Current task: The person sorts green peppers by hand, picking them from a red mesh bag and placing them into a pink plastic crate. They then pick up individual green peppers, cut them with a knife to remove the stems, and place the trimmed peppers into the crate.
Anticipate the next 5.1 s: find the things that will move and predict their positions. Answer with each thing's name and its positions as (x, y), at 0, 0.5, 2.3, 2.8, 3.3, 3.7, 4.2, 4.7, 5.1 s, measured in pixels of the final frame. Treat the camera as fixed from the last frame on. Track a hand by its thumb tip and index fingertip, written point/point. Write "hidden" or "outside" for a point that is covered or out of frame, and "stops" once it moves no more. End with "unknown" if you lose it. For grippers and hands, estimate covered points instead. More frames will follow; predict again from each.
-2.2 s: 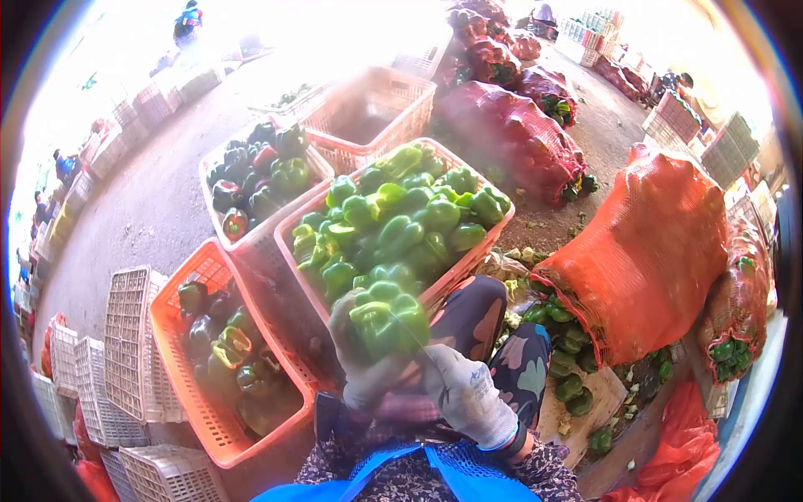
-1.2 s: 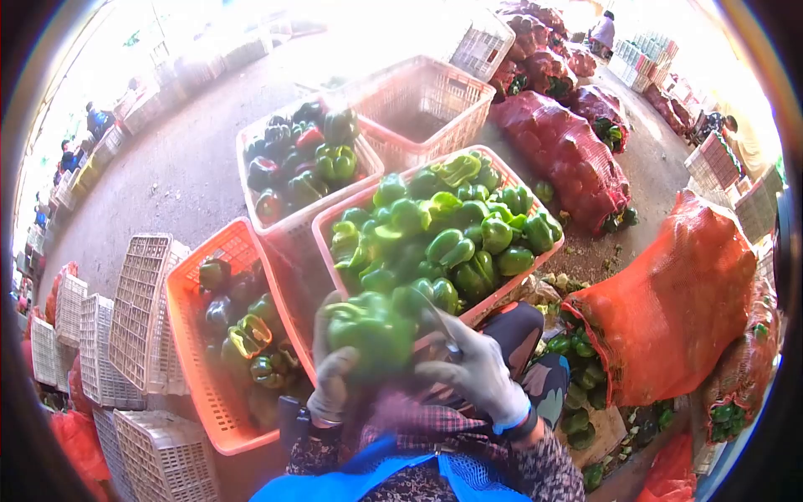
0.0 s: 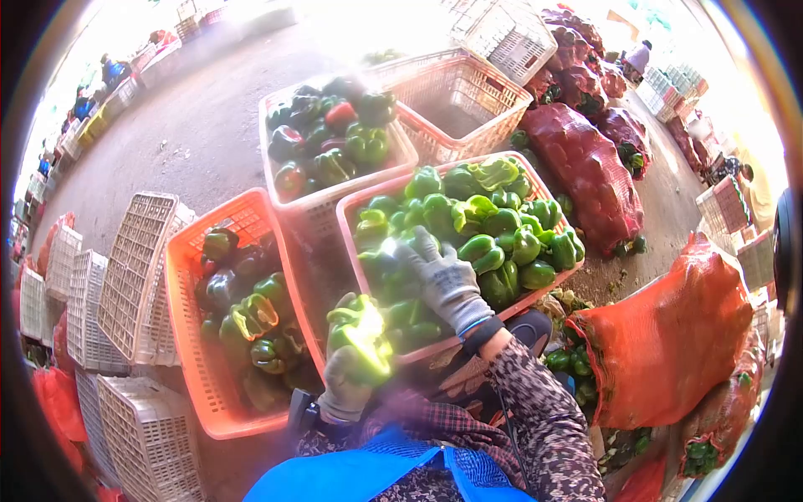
small curved knife: hidden (423, 311) (654, 461) (588, 456) (550, 449) (589, 469) (566, 486) (528, 406) (496, 411)
green bell pepper: (359, 336) (408, 323) (414, 265) stops
green bell pepper: hidden hidden hidden (558, 449) (566, 455) (612, 472) (560, 448) (542, 417) (535, 413)
left hand: (360, 349)/(354, 297) (430, 376)/(400, 298) (360, 195)/(364, 184) unknown
right hand: (412, 283)/(402, 236) (410, 353)/(413, 319) (640, 458)/(662, 455) unknown

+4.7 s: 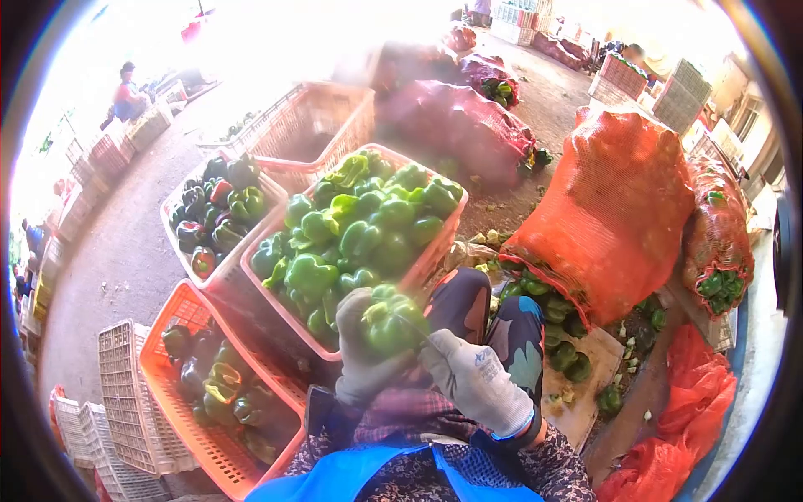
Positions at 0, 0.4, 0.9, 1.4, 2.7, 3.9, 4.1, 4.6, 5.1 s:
small curved knife: (415, 330) (408, 353) hidden hidden hidden (402, 244) (443, 231) hidden hidden
green bell pepper: (393, 324) (372, 320) (331, 319) (315, 282) (265, 304) (247, 280) (233, 213) hidden hidden
left hand: (412, 352)/(367, 294) (385, 350)/(355, 294) (304, 325)/(322, 294) (309, 317)/(300, 256) (265, 321)/(279, 284) (244, 276)/(241, 250) (253, 216)/(237, 203) (279, 235)/(258, 215) (454, 314)/(455, 298)
right hand: (429, 360)/(432, 350) (425, 376)/(414, 355) (380, 358)/(378, 337) (335, 315)/(342, 253) (301, 246)/(288, 211) (390, 261)/(375, 254) (427, 249)/(412, 240) (391, 260)/(395, 225) (458, 318)/(467, 299)

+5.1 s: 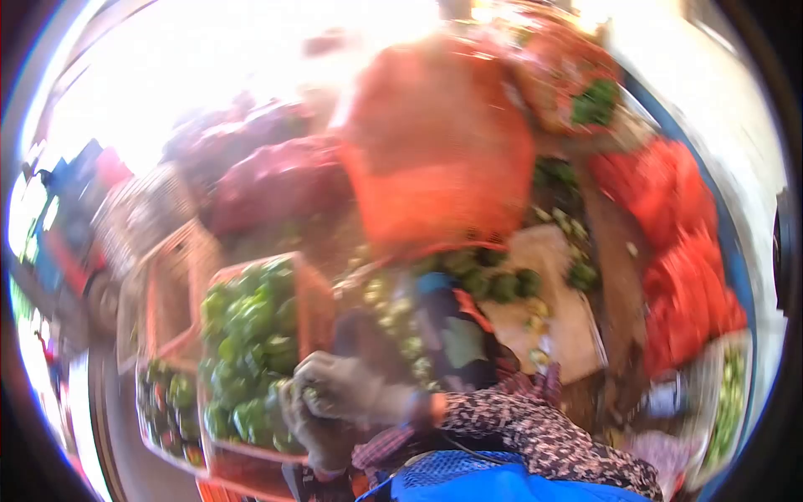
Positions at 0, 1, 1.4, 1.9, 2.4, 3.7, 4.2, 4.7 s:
small curved knife: hidden hidden (499, 268) (357, 332) hidden hidden hidden hidden
green bell pepper: hidden hidden (479, 282) (315, 371) (289, 432) (233, 424) (226, 398) (252, 413)
left hand: (309, 395)/(304, 380) (278, 385)/(263, 372) (381, 358)/(357, 327) (335, 386)/(281, 360) (301, 453)/(269, 420) (226, 433)/(225, 411) (249, 400)/(208, 392) (279, 414)/(238, 398)
right hand: (311, 397)/(302, 381) (450, 268)/(469, 242) (492, 276)/(486, 272) (359, 349)/(350, 334) (314, 447)/(278, 398) (214, 303)/(212, 285) (229, 405)/(219, 381) (257, 410)/(237, 393)

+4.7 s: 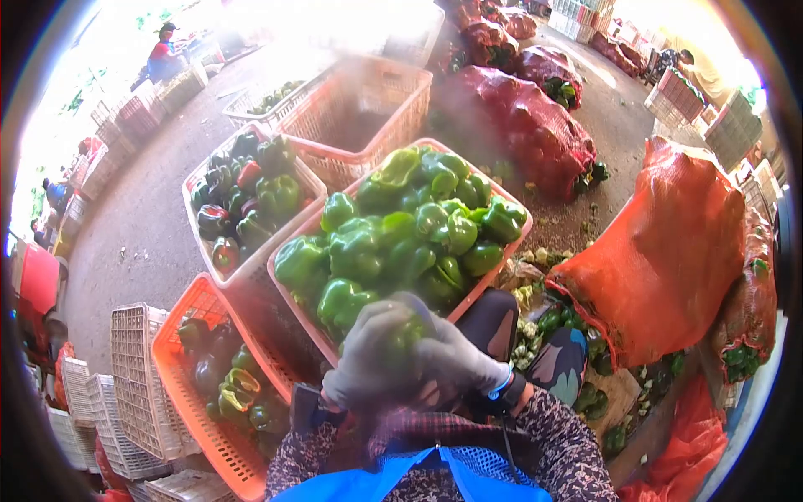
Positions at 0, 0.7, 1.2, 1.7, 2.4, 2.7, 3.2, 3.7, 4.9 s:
small curved knife: hidden (636, 317) (621, 389) (610, 423) hidden hidden hidden (590, 363) (646, 382)
green bell pepper: (397, 339) (357, 175) (387, 196) (423, 176) hidden hidden hidden hidden hidden
green bell pepper: hidden hidden hidden hidden hidden hidden hidden (573, 366) (640, 361)
left hand: (418, 361)/(398, 312) (375, 177)/(363, 143) (395, 176)/(387, 158) (427, 185)/(419, 156) (486, 227)/(475, 185) (517, 322)/(516, 280) (534, 387)/(535, 357) (605, 370)/(602, 349) (652, 388)/(639, 326)
right hand: (417, 350)/(395, 300) (610, 336)/(610, 301) (607, 430)/(603, 431) (600, 424)/(597, 425) (585, 359)/(594, 347) (573, 358)/(579, 347) (566, 364)/(567, 355) (584, 364)/(585, 360) (623, 398)/(652, 357)

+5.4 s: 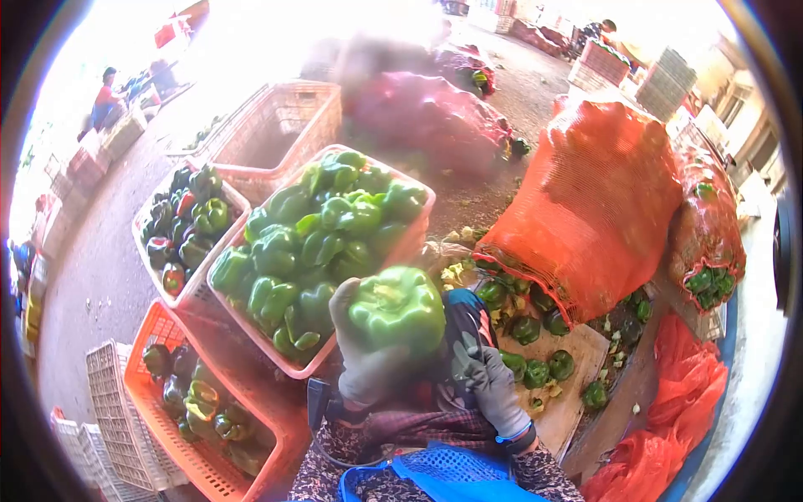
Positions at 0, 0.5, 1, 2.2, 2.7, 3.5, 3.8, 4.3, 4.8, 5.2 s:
small curved knife: (472, 341) (349, 351) (342, 371) hidden (343, 357) hidden hidden (337, 323) (458, 313) (552, 298)
green bell pepper: (397, 314) (325, 322) (303, 329) (290, 346) (328, 376) (274, 351) (273, 343) (314, 340) (337, 386) (263, 334)
left hand: (407, 352)/(359, 278) (342, 350)/(275, 310) (261, 352)/(265, 313) (278, 377)/(253, 317) (309, 398)/(304, 345) (224, 363)/(247, 327) (239, 356)/(249, 321) (328, 371)/(275, 302) (320, 387)/(331, 353) (278, 346)/(251, 307)
right hand: (470, 364)/(472, 349) (370, 380)/(363, 361) (356, 386)/(348, 368) (295, 382)/(291, 308) (342, 402)/(322, 352) (348, 190)/(334, 145) (347, 191)/(337, 155) (315, 349)/(318, 313) (347, 398)/(337, 369) (516, 317)/(541, 281)

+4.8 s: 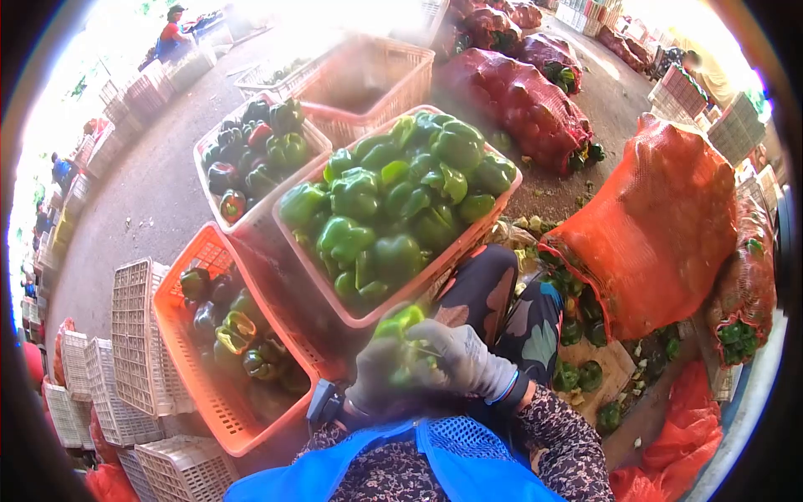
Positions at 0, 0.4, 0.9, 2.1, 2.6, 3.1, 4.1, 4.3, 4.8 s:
small curved knife: (549, 290) (627, 298) (579, 405) (608, 360) (556, 368) (485, 374) (447, 359) (440, 356) hidden
green bell pepper: (401, 341) (335, 274) (363, 279) stops
green bell pepper: hidden hidden (552, 360) (589, 350) (513, 319) (472, 326) (433, 350) (388, 341) (377, 341)
left hand: (396, 339)/(409, 306) (361, 288)/(335, 241) (388, 255)/(382, 219) (575, 362)/(583, 299) (523, 346)/(492, 283) (461, 342)/(440, 299) (400, 334)/(413, 305) (340, 326)/(373, 301) (383, 375)/(362, 307)
right hand: (419, 355)/(416, 323) (595, 307)/(619, 280) (568, 407)/(580, 406) (592, 373)/(602, 341) (556, 365)/(559, 351) (479, 385)/(481, 374) (453, 363)/(465, 351) (438, 363)/(444, 334) (380, 376)/(390, 305)

